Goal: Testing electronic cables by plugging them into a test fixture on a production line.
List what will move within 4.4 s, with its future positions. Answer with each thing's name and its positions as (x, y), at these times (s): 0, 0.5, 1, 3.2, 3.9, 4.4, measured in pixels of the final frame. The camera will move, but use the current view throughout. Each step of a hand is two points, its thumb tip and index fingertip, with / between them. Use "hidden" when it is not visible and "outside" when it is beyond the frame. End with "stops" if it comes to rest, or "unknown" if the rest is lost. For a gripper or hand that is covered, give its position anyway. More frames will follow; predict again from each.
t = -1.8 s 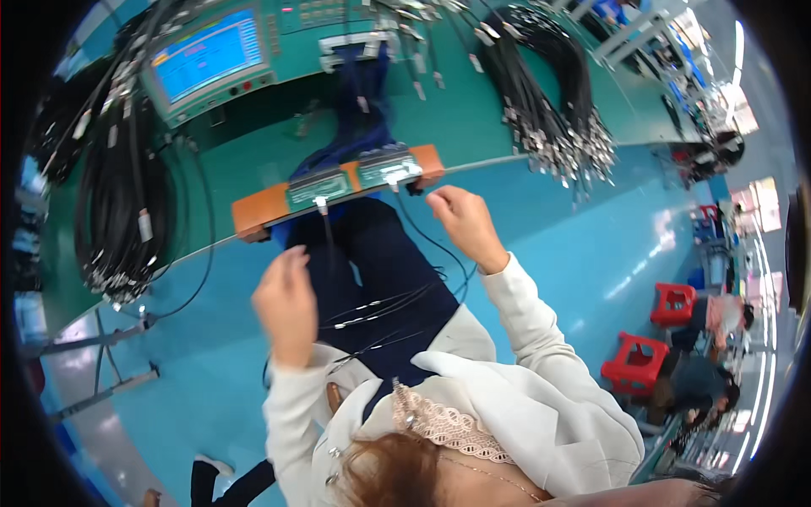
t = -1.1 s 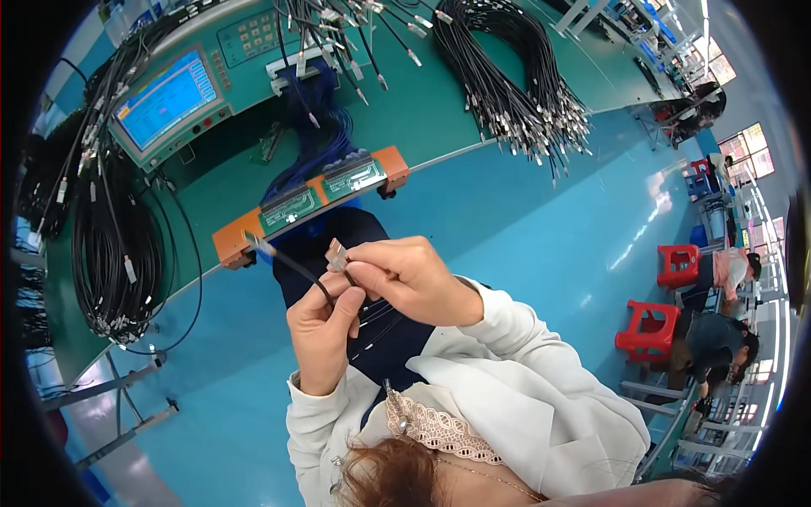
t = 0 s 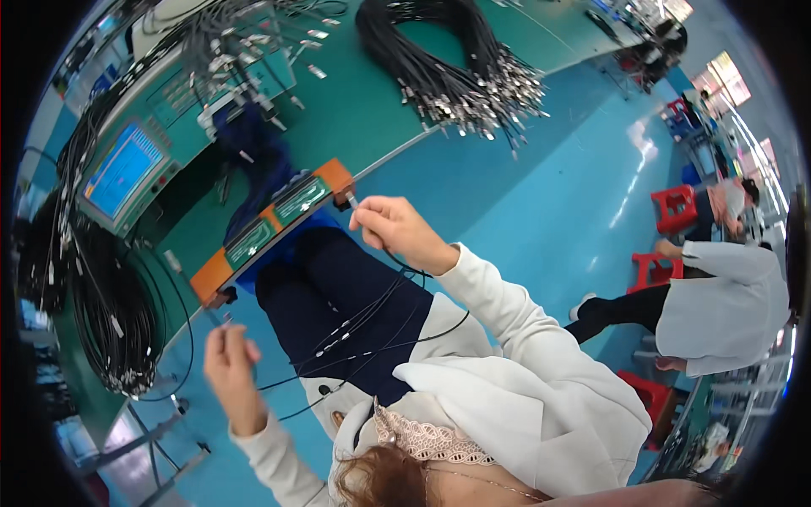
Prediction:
black cable with metal plugs: (365, 354) (338, 351) (340, 344) (339, 344) (342, 339) (335, 342)
black cable with metal plugs: (348, 378) (346, 369) (351, 360) (356, 360) (357, 355) (361, 346)
left hand: (230, 335)/(236, 331) (263, 299)/(273, 295) (264, 292)/(273, 291) (268, 273)/(274, 278) (268, 270)/(273, 274) (249, 287)/(251, 286)
right hand: (358, 210)/(355, 228) (318, 233)/(319, 247) (317, 226)/(320, 242) unknown

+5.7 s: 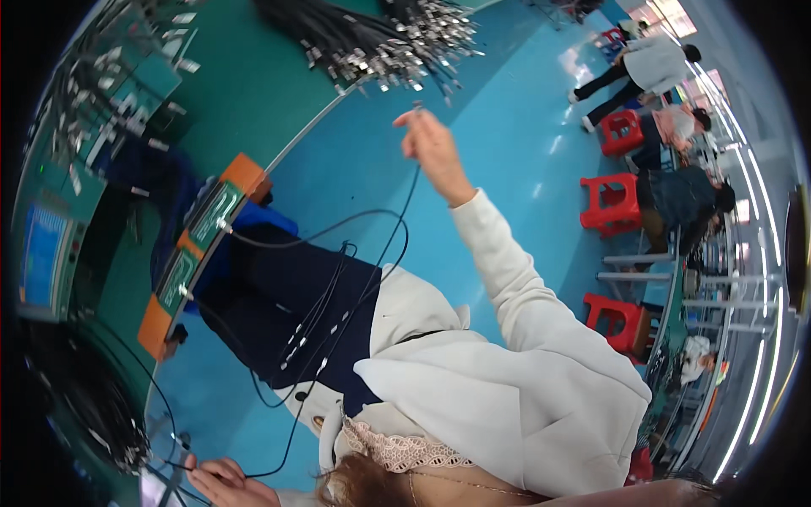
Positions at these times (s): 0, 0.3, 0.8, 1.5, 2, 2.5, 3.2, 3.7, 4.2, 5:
black cable with metal plugs: (332, 349) (325, 350) (331, 346) (315, 336) (309, 328) (302, 326) (293, 340) (290, 340) (290, 340) (315, 356)
left hand: (201, 481)/(200, 465) (200, 450)/(199, 437) (232, 348)/(240, 352) (211, 490)/(204, 478) (223, 324)/(236, 318) (213, 306)/(227, 297) unknown
right hand: (412, 119)/(398, 131) (374, 131)/(365, 141) (306, 251)/(320, 246) (392, 124)/(389, 128) (246, 246)/(247, 267) (241, 235)/(242, 257) (241, 233)/(243, 253) (241, 232)/(244, 253) (240, 232)/(243, 253) (269, 205)/(269, 222)

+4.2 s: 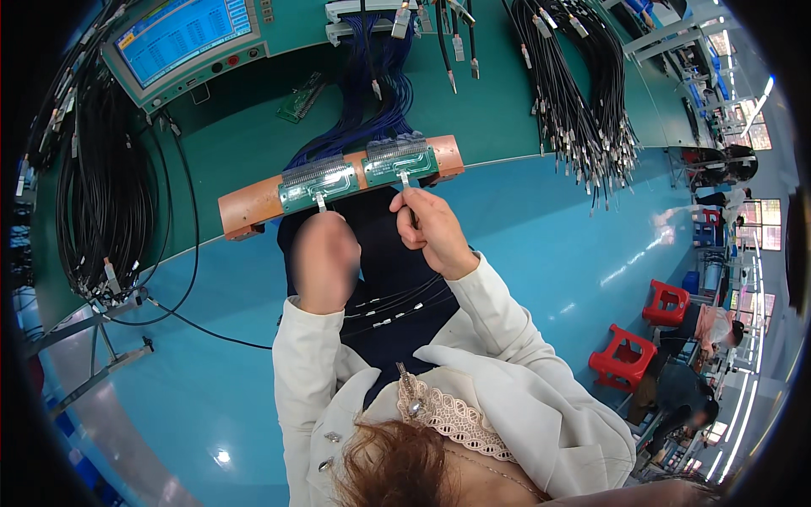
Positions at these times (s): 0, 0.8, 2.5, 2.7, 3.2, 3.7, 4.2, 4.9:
black cable with metal plugs: (383, 307) (384, 331) (384, 331) (384, 331) (385, 321) (370, 318) hidden hidden
black cable with metal plugs: hidden hidden (368, 357) (406, 388) (397, 353) (384, 363) (387, 345) (385, 336)
left hand: (321, 215)/(341, 223) (300, 275)/(296, 270) (102, 423)/(99, 408) (115, 393)/(118, 377) (333, 293)/(332, 295) (137, 390)/(139, 376) (330, 251)/(349, 258) (331, 231)/(350, 232)
right hand: (410, 190)/(397, 208) (446, 190)/(429, 200) (575, 233)/(555, 225) (614, 231)/(593, 221) (428, 243)/(435, 243) (612, 231)/(601, 220) (415, 209)/(402, 218) (411, 191)/(400, 204)

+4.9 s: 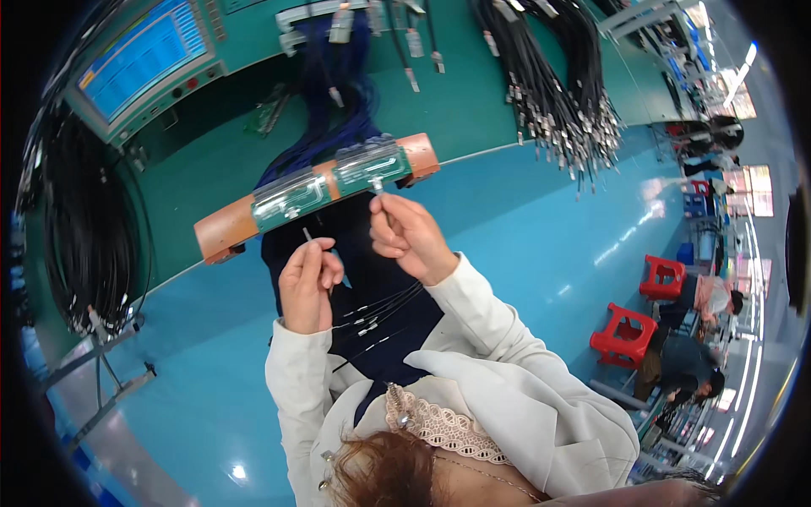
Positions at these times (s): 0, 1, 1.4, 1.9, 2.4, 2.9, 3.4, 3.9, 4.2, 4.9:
black cable with metal plugs: hidden hidden hidden hidden hidden (192, 360) (263, 358) (366, 354) (367, 363) (372, 332)
left hand: (311, 244)/(330, 243) (297, 230)/(317, 234) (299, 227)/(319, 233) (204, 280)/(212, 271) (69, 322)/(69, 320) (202, 363)/(189, 357) (238, 394)/(265, 394) (201, 416)/(197, 410) (168, 415)/(168, 405) (171, 389)/(172, 380)

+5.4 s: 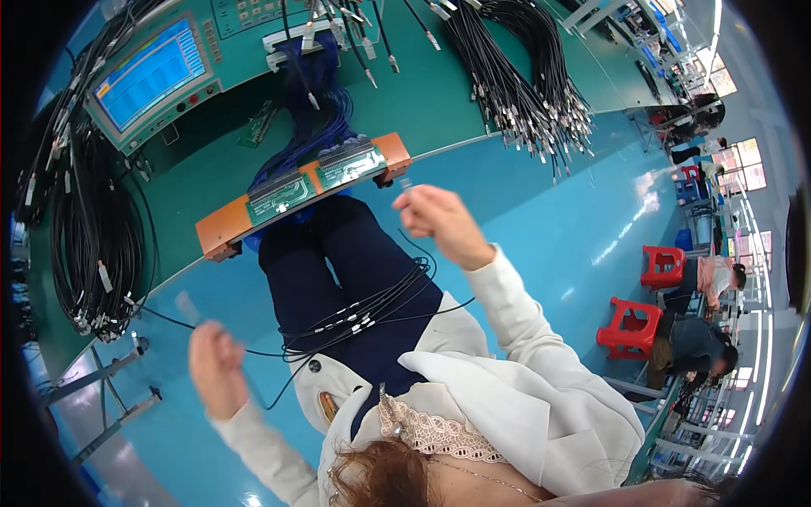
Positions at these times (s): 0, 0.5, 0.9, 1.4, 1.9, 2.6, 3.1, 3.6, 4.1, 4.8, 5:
black cable with metal plugs: (361, 330) (362, 309) (354, 311) (354, 310) (349, 308) (346, 349) stops
black cable with metal plugs: hidden hidden hidden hidden hidden hidden hidden hidden (242, 372) (301, 393) (295, 388)
left hand: (200, 338)/(212, 332) (294, 236)/(307, 237) (289, 231)/(304, 236) (284, 226)/(300, 233) (286, 221)/(301, 224) (262, 372)/(254, 372) (166, 361)/(164, 360) (79, 329)/(72, 319) (239, 383)/(226, 380) (122, 406)/(123, 384) (125, 422)/(128, 413)
right hand: (418, 190)/(405, 203) (361, 192)/(355, 209) (360, 188)/(353, 204) (361, 187)/(352, 204) (357, 187)/(349, 200) (443, 171)/(434, 181) (424, 173)/(417, 183) (420, 183)/(413, 194) (201, 254)/(204, 267) (348, 331)/(375, 349) (477, 261)/(468, 277)

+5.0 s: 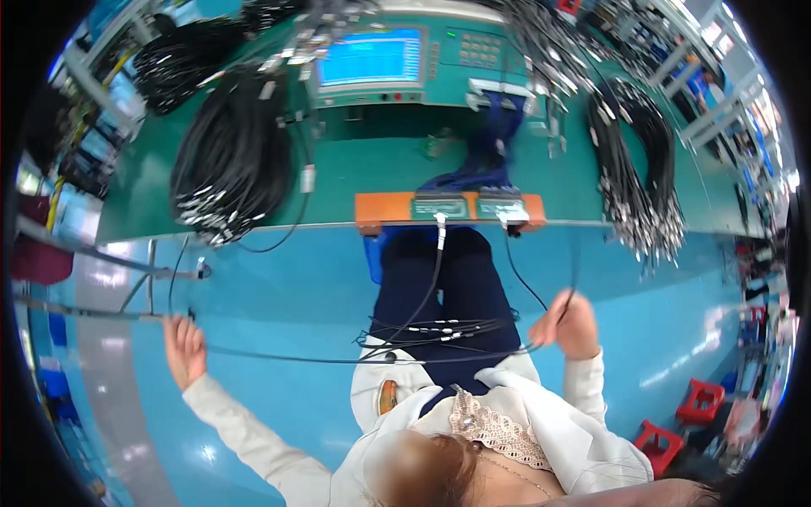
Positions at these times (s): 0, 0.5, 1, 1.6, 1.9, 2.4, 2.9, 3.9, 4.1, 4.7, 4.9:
black cable with metal plugs: (437, 345) (437, 345) (453, 336) hidden hidden hidden hidden hidden hidden hidden hidden
black cable with metal plugs: (387, 360) (433, 388) (459, 343) (463, 336) (465, 334) (459, 330) (454, 331) (458, 327) (463, 322) (457, 322) (441, 343)
left hand: (167, 321)/(176, 315) (345, 323)/(345, 314) (357, 338)/(349, 319) (195, 322)/(203, 312) (364, 261)/(373, 263) (422, 242)/(434, 249) (424, 238)/(438, 244) (426, 234)/(438, 240) stops
right hand: (571, 308)/(558, 320) (542, 243)/(532, 244) (567, 268)/(573, 264) (603, 251)/(590, 252) (511, 240)/(499, 251) (494, 233)/(486, 244) (496, 232)/(487, 241) (493, 231)/(483, 241) (492, 232)/(483, 242) (491, 228)/(483, 239) (499, 225)/(487, 236)

